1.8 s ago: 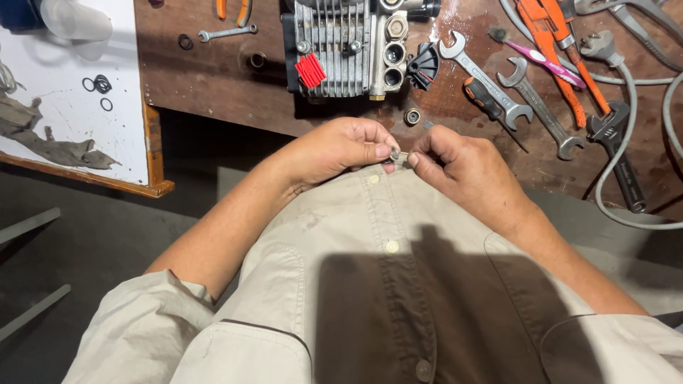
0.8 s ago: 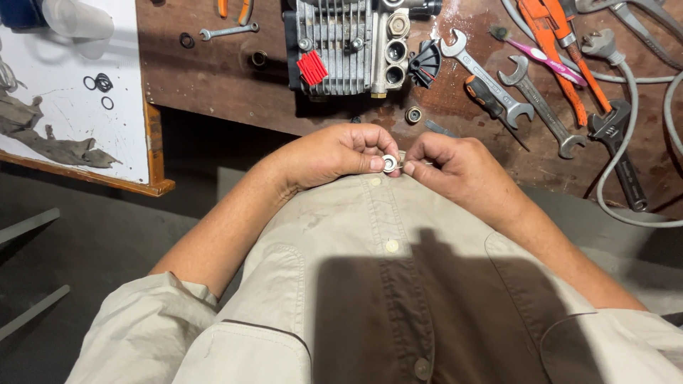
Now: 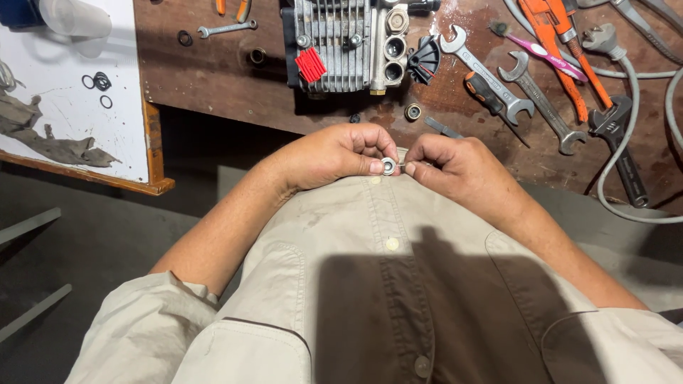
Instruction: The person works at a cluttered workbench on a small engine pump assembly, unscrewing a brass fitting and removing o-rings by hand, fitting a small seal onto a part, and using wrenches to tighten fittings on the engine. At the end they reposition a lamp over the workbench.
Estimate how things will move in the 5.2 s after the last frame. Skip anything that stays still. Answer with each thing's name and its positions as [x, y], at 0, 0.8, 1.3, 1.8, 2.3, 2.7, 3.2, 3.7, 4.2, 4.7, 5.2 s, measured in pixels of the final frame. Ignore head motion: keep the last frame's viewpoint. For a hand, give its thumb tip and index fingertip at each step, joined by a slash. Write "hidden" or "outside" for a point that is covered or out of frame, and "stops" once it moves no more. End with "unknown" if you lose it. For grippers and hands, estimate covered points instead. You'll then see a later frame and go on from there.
thin wooden toothpick: [401, 164] [395, 173] [400, 162] [400, 163] [399, 163] [398, 159] [398, 159] [401, 161] [403, 163] [403, 165] [414, 152]
right hand: [411, 166]/[412, 172] [406, 168]/[414, 176] [408, 159]/[415, 165] [410, 168]/[423, 170] [408, 165]/[419, 168] [407, 164]/[420, 168] [408, 162]/[419, 169] [411, 163]/[416, 172] [409, 163]/[420, 173] [409, 163]/[422, 173] [423, 153]/[429, 166]

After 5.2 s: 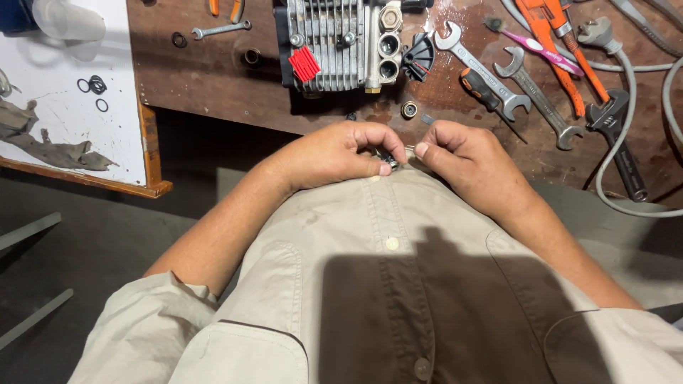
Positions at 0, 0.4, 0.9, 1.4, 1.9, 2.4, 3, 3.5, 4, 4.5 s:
thin wooden toothpick: [411, 148] [444, 133] [450, 134] [444, 130] hidden hidden hidden hidden hidden hidden
left hand: [393, 171]/[407, 161] [390, 114]/[387, 95] [377, 60]/[388, 46] [385, 67]/[380, 50] [269, 122]/[269, 115] [271, 105]/[275, 101] [268, 94]/[278, 94] [247, 103]/[258, 102] [236, 104]/[244, 113] [240, 78]/[243, 76]
right hand: [420, 149]/[426, 162] [455, 136]/[453, 147] [462, 134]/[471, 153] [451, 122]/[453, 130] [398, 55]/[420, 38] [389, 46]/[406, 43] [397, 45]/[406, 47] [385, 52]/[403, 44] [372, 44]/[383, 62] [385, 47]/[397, 60]

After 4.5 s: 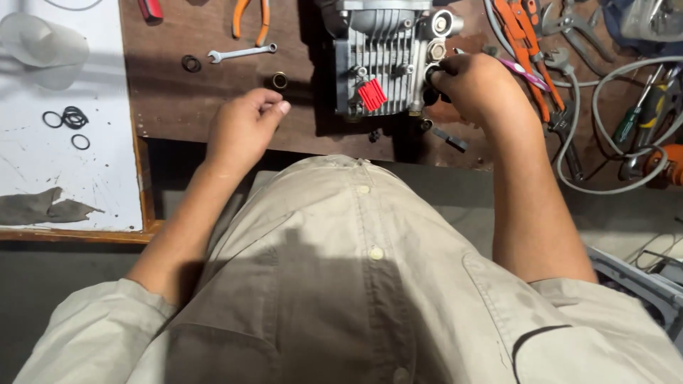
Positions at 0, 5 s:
right hand: [443, 77]/[447, 87] [428, 80]/[459, 82]

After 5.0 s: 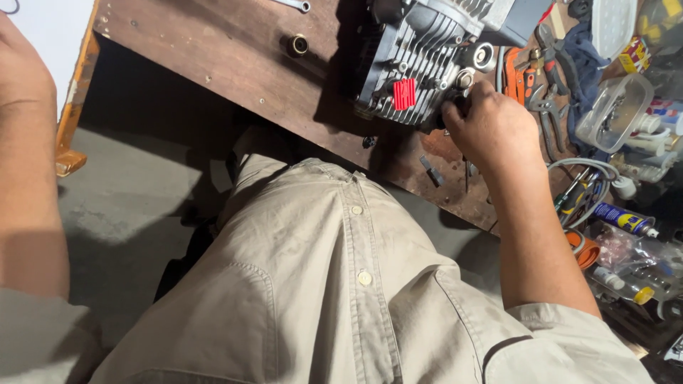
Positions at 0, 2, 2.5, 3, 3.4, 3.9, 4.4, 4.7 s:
small metal check valve with black cage: hidden hidden hidden hidden hidden [375, 141] [375, 160] [377, 156]
brass cap plug: [299, 45] [299, 45] [299, 45] [299, 45] [299, 45] [299, 45] [318, 88] [319, 122]
right hand: [449, 103]/[474, 116] [449, 109]/[473, 117] [450, 102]/[473, 119] [461, 86]/[463, 139] [407, 160]/[418, 172] [376, 146]/[378, 143] [373, 163]/[373, 148] [380, 158]/[372, 142]

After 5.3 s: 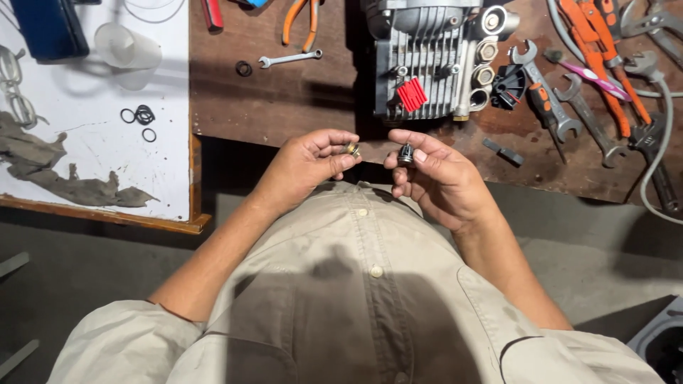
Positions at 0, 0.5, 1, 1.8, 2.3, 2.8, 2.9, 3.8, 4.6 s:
small metal check valve with black cage: [407, 156] [412, 155] [412, 156] [404, 152] [406, 171] [446, 187] [463, 188] [485, 169] [492, 193]
brass cap plug: [352, 149] [351, 149] [348, 148] [325, 105] stops
pink and white toothbrush: [588, 75] [588, 75] [588, 75] [588, 75] [588, 75] [588, 75] [588, 75] [577, 61] [529, 181]
left hand: [354, 160]/[358, 134] [353, 158]/[357, 137] [351, 154]/[354, 137] [332, 123]/[324, 95] [398, 176]/[403, 156] [452, 202]/[447, 174] [473, 203]/[467, 174] [495, 185]/[487, 154] [516, 205]/[510, 180]
right hand: [415, 154]/[393, 135] [423, 152]/[402, 144] [419, 155]/[398, 147] [414, 160]/[407, 144] [430, 172]/[429, 156] [492, 107]/[507, 100] [494, 108]/[508, 97] [555, 86]/[561, 76] [522, 180]/[527, 177]

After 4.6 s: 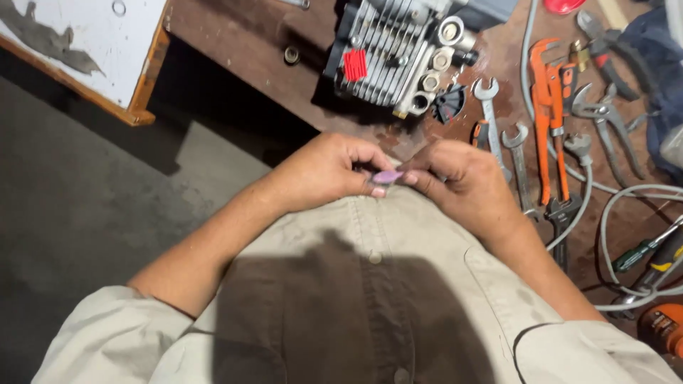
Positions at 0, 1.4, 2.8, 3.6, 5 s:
small metal check valve with black cage: [374, 181] [385, 187] [383, 174] [389, 166] [390, 195]
pink and white toothbrush: [397, 175] [428, 184] [403, 178] [410, 174] [414, 187]
left hand: [387, 199]/[395, 178] [390, 195]/[401, 183] [390, 171]/[399, 178] [393, 165]/[398, 174] [388, 205]/[386, 197]
right hand: [401, 178]/[407, 179] [427, 188]/[431, 187] [415, 175]/[421, 173] [415, 176]/[420, 177] [420, 190]/[423, 191]

